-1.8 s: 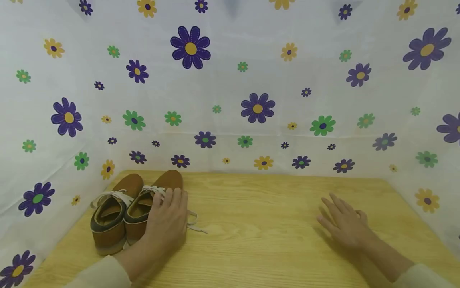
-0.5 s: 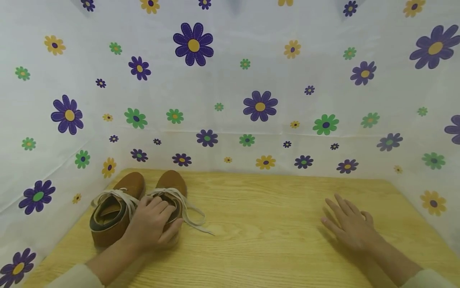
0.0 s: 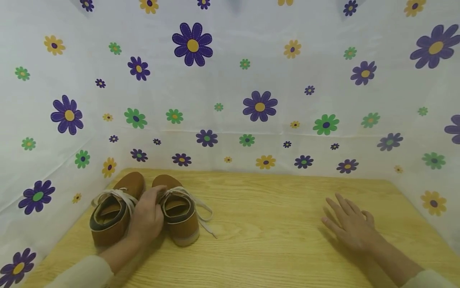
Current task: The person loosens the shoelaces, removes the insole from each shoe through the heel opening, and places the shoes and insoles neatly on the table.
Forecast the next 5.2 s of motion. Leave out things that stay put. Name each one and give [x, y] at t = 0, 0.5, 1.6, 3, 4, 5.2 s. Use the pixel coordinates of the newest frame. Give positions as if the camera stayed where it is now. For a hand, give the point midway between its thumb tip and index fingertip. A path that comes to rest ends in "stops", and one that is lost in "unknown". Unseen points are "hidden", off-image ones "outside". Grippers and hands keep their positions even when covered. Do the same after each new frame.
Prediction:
brown leather shoe with white laces: [176, 208] [181, 208] [194, 210] [212, 210] [222, 210] [235, 211]
left hand: [159, 189] [164, 195] [177, 198] [194, 200] [203, 200] [214, 201]
right hand: [312, 203] [309, 201] [298, 198] [278, 195] unknown

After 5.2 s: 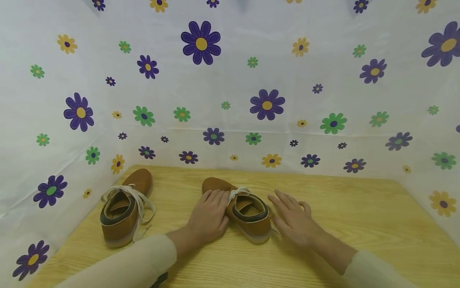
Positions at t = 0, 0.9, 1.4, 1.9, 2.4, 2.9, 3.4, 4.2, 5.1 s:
brown leather shoe with white laces: [241, 209] [249, 210] [249, 210] [249, 210] [248, 211] [252, 210] [254, 212] [255, 217] [254, 218]
left hand: [220, 198] [227, 200] [229, 201] [228, 200] [229, 199] [228, 200] [230, 200] [238, 199] [242, 205]
right hand: [261, 201] [253, 211] [255, 210] [254, 210] [255, 208] [257, 209] [261, 210] [265, 212] [273, 188]

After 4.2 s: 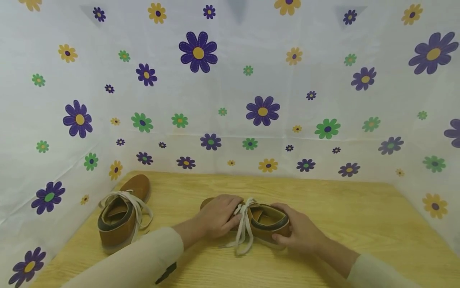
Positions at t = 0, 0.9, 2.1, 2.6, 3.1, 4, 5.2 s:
left hand: [235, 203] [239, 209] stops
right hand: [261, 215] [270, 191] [270, 217] [278, 216] [273, 214] [282, 212] [273, 202]

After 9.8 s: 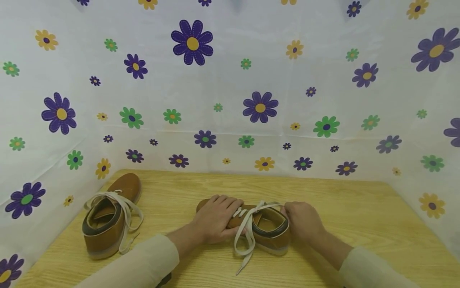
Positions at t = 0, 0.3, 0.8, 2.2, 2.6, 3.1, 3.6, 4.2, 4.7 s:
right hand: [273, 210] [276, 211] [279, 210] [277, 211] [278, 212] [278, 211] [279, 210] [281, 210] [283, 209]

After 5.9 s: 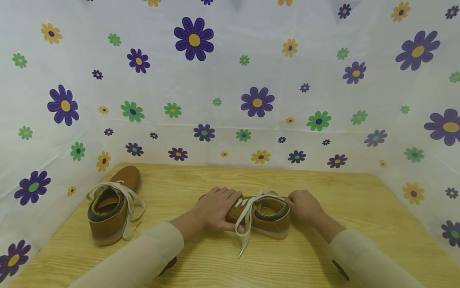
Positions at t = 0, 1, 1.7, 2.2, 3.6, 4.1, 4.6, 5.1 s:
right hand: [280, 200] [280, 200] [282, 199] [284, 201] [261, 201] [257, 193] [254, 194] [253, 193]

